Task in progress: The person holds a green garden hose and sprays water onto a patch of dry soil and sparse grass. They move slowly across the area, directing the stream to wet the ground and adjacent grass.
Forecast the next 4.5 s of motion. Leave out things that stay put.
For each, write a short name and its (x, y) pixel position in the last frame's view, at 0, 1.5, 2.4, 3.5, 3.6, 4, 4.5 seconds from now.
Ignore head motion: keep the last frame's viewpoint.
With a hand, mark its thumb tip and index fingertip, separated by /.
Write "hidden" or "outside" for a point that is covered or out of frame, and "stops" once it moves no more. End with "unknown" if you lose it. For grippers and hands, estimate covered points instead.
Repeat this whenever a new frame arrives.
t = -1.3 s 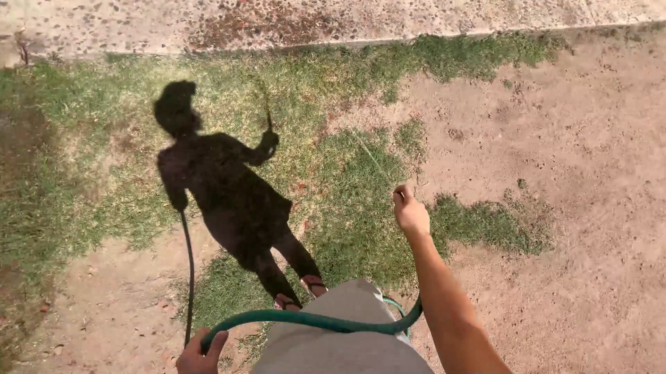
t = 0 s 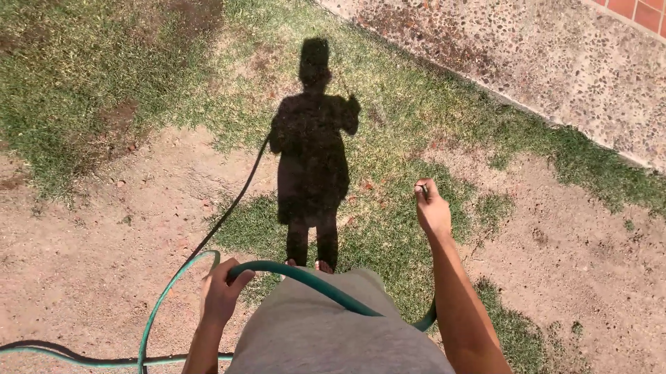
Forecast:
left hand: (254, 270)/(241, 284) (256, 294)/(254, 291) (254, 291)/(251, 286) (254, 286)/(247, 294) (252, 286)/(247, 290) (244, 287)/(243, 282) (249, 287)/(244, 289)
right hand: (419, 188)/(414, 188) (413, 150)/(409, 151) (415, 143)/(412, 145) (435, 165)/(432, 167) (431, 160)/(427, 162) (417, 138)/(414, 140) (427, 151)/(424, 152)

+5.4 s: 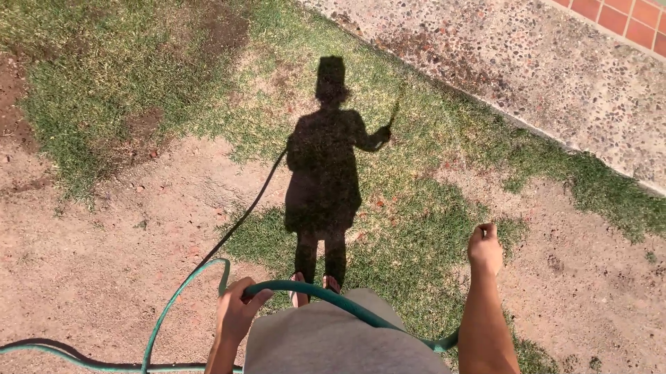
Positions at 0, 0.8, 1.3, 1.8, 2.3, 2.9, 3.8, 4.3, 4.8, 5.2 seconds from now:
green garden hose: (323, 294) (314, 303) (312, 297) (316, 295) (319, 295) (314, 297) (286, 299) (285, 296) (320, 308) (358, 321)
left hand: (272, 290)/(257, 302) (258, 300)/(254, 304) (263, 301)/(258, 304) (261, 303)/(259, 297) (262, 301)/(250, 292) (263, 302)/(260, 300) (239, 310)/(241, 308) (238, 316)/(238, 314) (276, 332)/(273, 332) (317, 349)/(309, 351)
right hand: (482, 228)/(478, 228) (427, 199)/(424, 199) (430, 201)/(428, 201) (431, 189)/(427, 189) (420, 188)/(417, 192) (412, 194)/(409, 196) (385, 189)/(385, 191) (394, 178)/(393, 179) (416, 182)/(413, 184) (448, 182)/(443, 182)

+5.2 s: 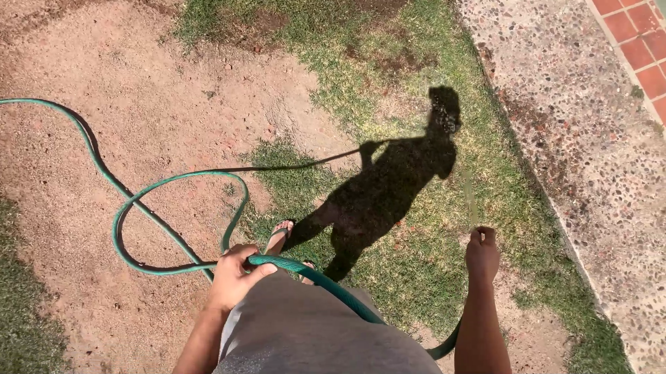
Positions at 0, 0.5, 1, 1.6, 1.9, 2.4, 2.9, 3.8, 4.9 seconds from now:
green garden hose: (317, 278) (311, 294) (295, 292) (300, 283) (299, 285) (300, 290) (302, 293) (303, 311) outside
left hand: (273, 266)/(264, 267) (269, 292)/(252, 293) (248, 298)/(234, 300) (254, 290)/(239, 295) (256, 289)/(241, 293) (261, 295)/(246, 296) (266, 298)/(248, 300) (259, 328)/(257, 321) outside
right hand: (476, 234)/(472, 231) (412, 224)/(411, 220) (396, 184)/(394, 182) (394, 219)/(396, 217) (402, 197)/(401, 195) (409, 203)/(411, 201) (417, 209)/(418, 208) (417, 213)/(410, 212) (489, 271)/(488, 267)

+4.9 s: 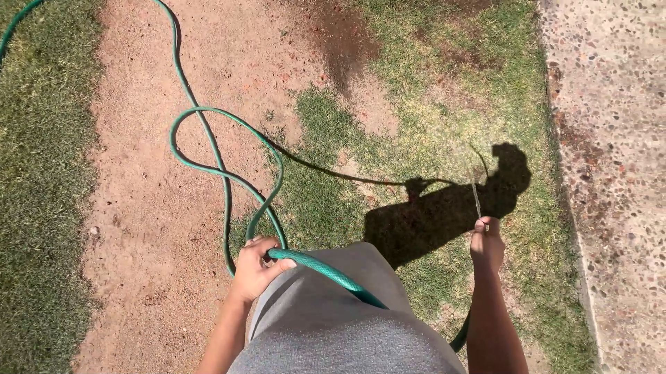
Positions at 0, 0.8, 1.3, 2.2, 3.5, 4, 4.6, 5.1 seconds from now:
green garden hose: (328, 272) (390, 303) (399, 313) (395, 318) (396, 324) (400, 324) (402, 328) (408, 333)
left hand: (297, 263)/(279, 260) (370, 305)/(347, 305) (384, 318)/(360, 317) (377, 323)/(355, 319) (378, 324)/(357, 320) (381, 323)/(360, 318) (386, 324)/(366, 318) (388, 328)/(368, 321)
right hand: (477, 223)/(478, 222) (492, 238)/(491, 239) (494, 242)/(493, 242) (495, 273)/(495, 271) (528, 270)/(526, 270) (536, 296)/(534, 293) (533, 295)/(531, 293) (579, 310)/(577, 307)

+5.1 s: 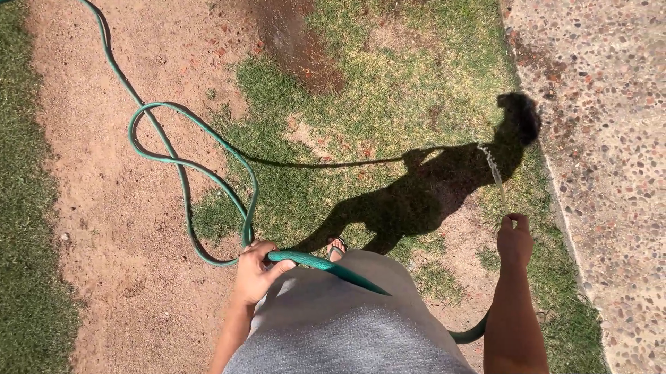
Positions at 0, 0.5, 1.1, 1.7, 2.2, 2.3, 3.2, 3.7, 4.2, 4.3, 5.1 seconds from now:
green garden hose: (328, 267) (333, 265) (328, 266) (329, 264) (328, 264) (328, 264) (324, 262) (308, 270) (316, 262) (316, 263) (304, 263)
left hand: (295, 262)/(278, 260) (296, 260)/(283, 260) (296, 262)/(279, 259) (295, 261)/(278, 259) (293, 260)/(276, 259) (293, 261)/(276, 259) (282, 265)/(267, 265) (266, 288)/(253, 300) (276, 281)/(259, 295) (275, 281)/(260, 295) (264, 281)/(249, 291)
right hand: (506, 218)/(508, 216) (540, 227)/(538, 226) (502, 211)/(503, 210) (500, 205)/(502, 203) (497, 196)/(498, 194) (495, 195)/(496, 193) (444, 181)/(446, 180) (374, 157)/(372, 156) (381, 153)/(380, 153) (377, 154)/(376, 155) (395, 154)/(394, 157)

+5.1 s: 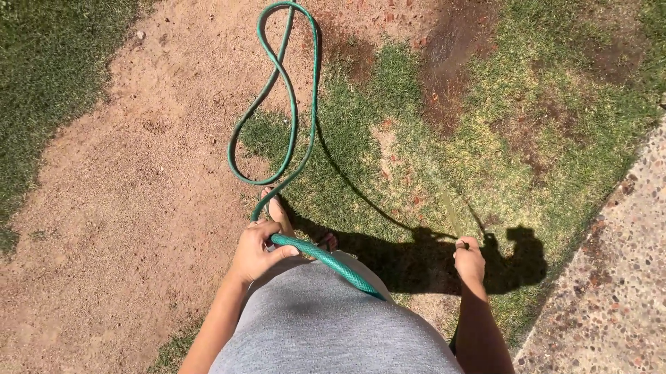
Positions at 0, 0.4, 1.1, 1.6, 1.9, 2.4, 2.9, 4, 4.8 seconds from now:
green garden hose: (327, 259) (294, 228) (258, 194) (265, 176) (268, 176) (271, 173) (270, 175) (271, 178) (267, 183)
left hand: (299, 253)/(278, 246) (258, 216)/(239, 214) (211, 179)/(198, 182) (220, 165)/(208, 170) (227, 171)/(215, 176) (230, 168)/(217, 174) (232, 173)/(219, 178) stops
right hand: (460, 243)/(456, 243) (412, 188)/(409, 188) (374, 142)/(372, 142) (372, 106)/(370, 105) (375, 89)/(374, 89) (402, 68)/(401, 67) (417, 62)/(416, 60) (396, 87)/(395, 88) (408, 93)/(407, 92)

